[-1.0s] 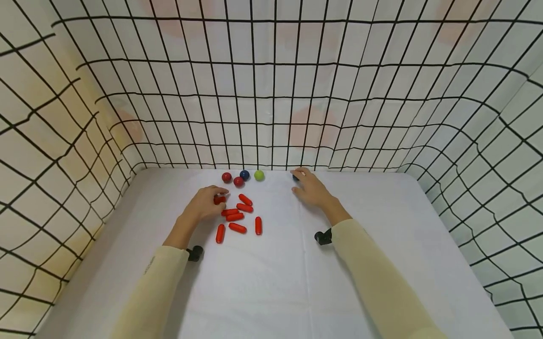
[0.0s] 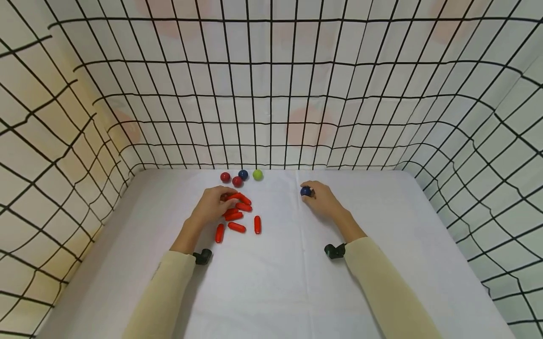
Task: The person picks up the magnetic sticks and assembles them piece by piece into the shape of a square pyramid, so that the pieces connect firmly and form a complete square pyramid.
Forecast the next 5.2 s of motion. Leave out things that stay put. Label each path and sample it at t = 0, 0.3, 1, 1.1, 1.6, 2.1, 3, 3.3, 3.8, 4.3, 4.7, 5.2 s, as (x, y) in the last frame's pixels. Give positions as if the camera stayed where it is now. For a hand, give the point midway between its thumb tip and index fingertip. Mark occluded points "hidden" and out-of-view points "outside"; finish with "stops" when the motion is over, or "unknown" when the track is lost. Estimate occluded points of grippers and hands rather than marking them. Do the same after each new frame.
blue magnetic ball: (305, 191) (305, 198) (299, 205) (297, 204) (295, 206) (297, 208) stops
red magnetic stick: (232, 196) (246, 197) (270, 204) (273, 205) (281, 207) stops
red magnetic ball: (225, 177) (225, 177) (225, 177) (225, 177) (225, 177) (225, 177) (225, 177) (225, 177) (225, 178) (222, 182) (232, 187) (256, 200)
left hand: (242, 198) (253, 197) (274, 205) (277, 205) (284, 207) (286, 208) (254, 187) (238, 175) (231, 176) (229, 180) (238, 187) (262, 200)
right hand: (305, 192) (306, 198) (300, 204) (299, 205) (296, 206) stops

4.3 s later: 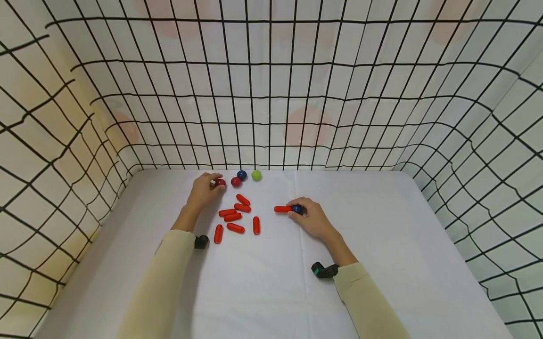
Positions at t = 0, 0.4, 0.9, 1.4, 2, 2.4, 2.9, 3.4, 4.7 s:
blue magnetic ball: (297, 209) (296, 209) (298, 209) (298, 208) (298, 208) (297, 211) (303, 229) (304, 234) (301, 236)
red magnetic stick: (283, 209) (283, 209) (283, 209) (283, 208) (283, 210) (284, 212) (291, 217) (298, 220) (299, 223)
red magnetic ball: (221, 183) (231, 188) (255, 200) (269, 207) (270, 209) (272, 210) (283, 209) (293, 209) (295, 210)
red magnetic stick: (227, 212) (227, 212) (227, 212) (227, 212) (227, 212) (227, 212) (227, 212) (228, 212) (248, 201)
left hand: (228, 181) (237, 188) (260, 201) (275, 208) (275, 210) (276, 209) (253, 200) (232, 208) (250, 203)

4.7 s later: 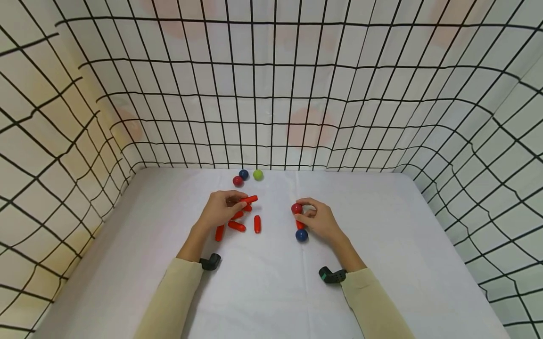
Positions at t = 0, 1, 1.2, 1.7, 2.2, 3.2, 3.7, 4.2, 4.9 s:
red magnetic stick: (249, 200) (283, 209) stops
red magnetic ball: (238, 181) (238, 181) (238, 181) (238, 181) (238, 181) (238, 181) (237, 180) (234, 182) (249, 197)
left hand: (251, 202) (283, 208) (282, 208) (282, 208) (281, 207) (246, 183) (243, 180) (239, 183) (254, 197)

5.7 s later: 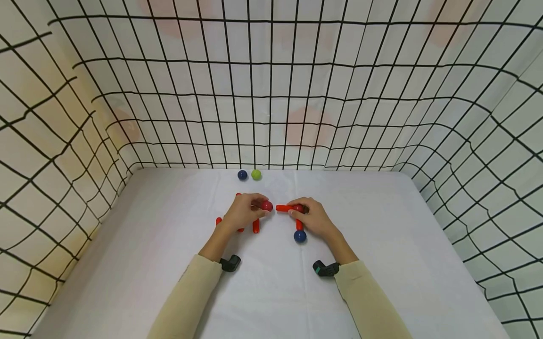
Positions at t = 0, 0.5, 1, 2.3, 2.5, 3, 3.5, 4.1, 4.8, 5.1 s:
blue magnetic ball: (300, 236) (299, 236) (300, 237) (282, 245) (279, 244) (272, 239) (268, 234) stops
red magnetic stick: (299, 224) (299, 224) (299, 224) (295, 236) (294, 237) (289, 236) (284, 234) stops
red magnetic ball: (298, 208) (298, 208) (298, 209) (306, 229) (308, 232) (303, 235) (299, 233) stops
red magnetic stick: (284, 208) (284, 210) (284, 210) (294, 217) (297, 217) (298, 218) (297, 219) stops
red magnetic ball: (267, 206) (270, 209) (270, 209) (287, 208) (291, 208) stops
red magnetic stick: (241, 197) (241, 197) (241, 197) (243, 199) (243, 199) (243, 198) (247, 198) (272, 206) (281, 207) (281, 207)
left hand: (272, 206) (276, 209) (275, 209) (245, 194) (243, 196) (245, 198) (249, 199) (273, 207) (282, 207) (282, 208)

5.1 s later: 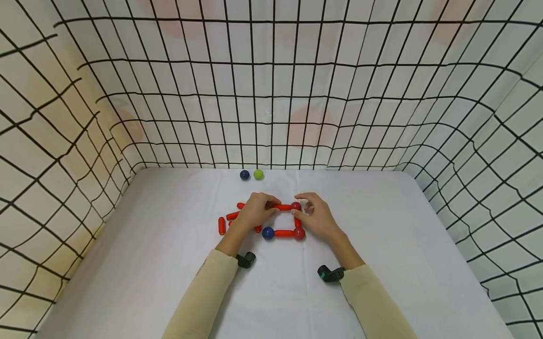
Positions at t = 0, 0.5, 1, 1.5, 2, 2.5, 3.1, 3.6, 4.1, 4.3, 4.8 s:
blue magnetic ball: (244, 174) (244, 174) (244, 174) (244, 174) (246, 176) (242, 183) (252, 192) (267, 203) (271, 206) stops
left hand: (284, 207) (283, 207) (269, 196) (252, 178) (254, 178) (251, 184) (260, 192) (273, 203) stops

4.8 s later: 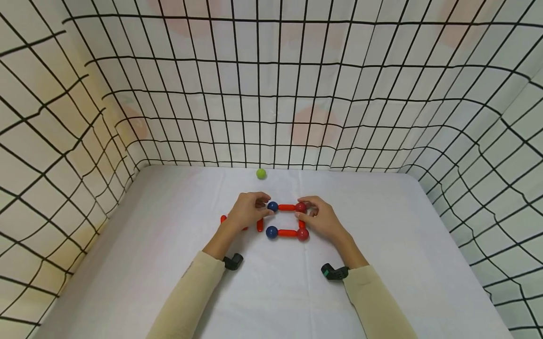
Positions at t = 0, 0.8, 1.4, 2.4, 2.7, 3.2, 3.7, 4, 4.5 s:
red magnetic stick: (223, 219) (223, 219) (223, 225) (228, 218) (243, 217) (272, 215) (271, 217) (273, 218) (275, 220)
left hand: (275, 206) (236, 206) (226, 220) (233, 213) (249, 211) (276, 211) (275, 214) (277, 214) (279, 217)

